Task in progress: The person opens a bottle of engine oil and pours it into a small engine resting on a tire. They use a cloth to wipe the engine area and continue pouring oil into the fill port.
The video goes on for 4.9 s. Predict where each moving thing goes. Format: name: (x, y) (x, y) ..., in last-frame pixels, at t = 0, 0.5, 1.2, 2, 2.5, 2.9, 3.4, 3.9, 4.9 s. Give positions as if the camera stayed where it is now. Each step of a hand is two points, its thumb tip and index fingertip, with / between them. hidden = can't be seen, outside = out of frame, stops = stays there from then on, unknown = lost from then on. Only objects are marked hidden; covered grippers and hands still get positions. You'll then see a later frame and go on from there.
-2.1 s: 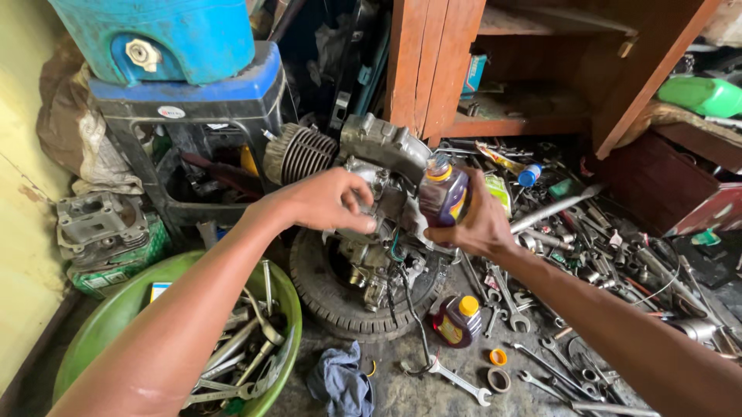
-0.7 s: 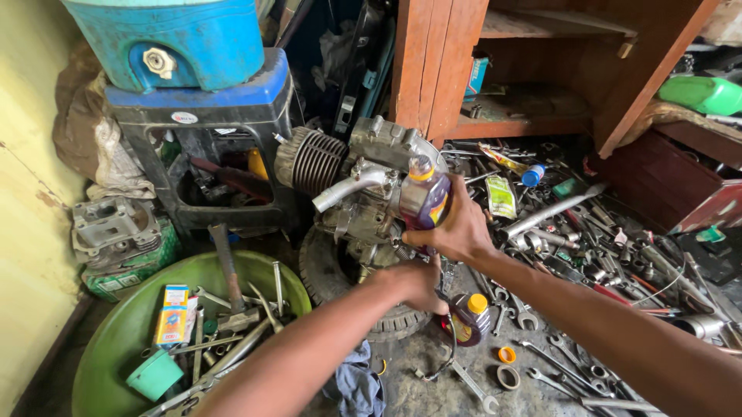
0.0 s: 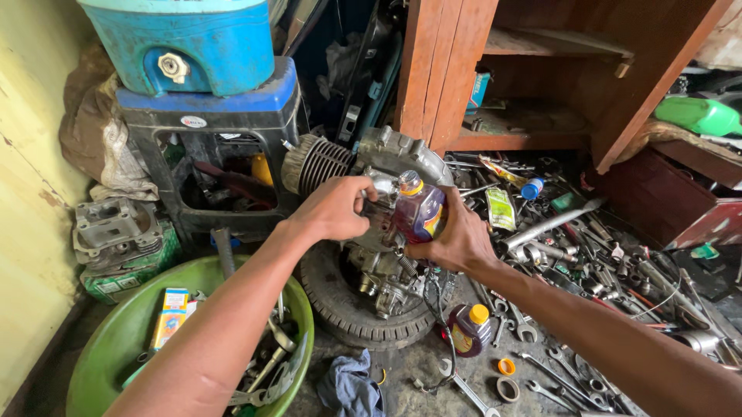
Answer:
left hand: (361, 223)/(368, 202) (371, 214)/(378, 188) (373, 225)/(383, 193) (368, 231)/(379, 205) (365, 231)/(378, 214) stops
right hand: (410, 253)/(441, 191) (420, 250)/(445, 185) (427, 255)/(442, 191) (430, 253)/(448, 190) (431, 254)/(448, 192) (432, 255)/(445, 192) (433, 258)/(444, 191) stops

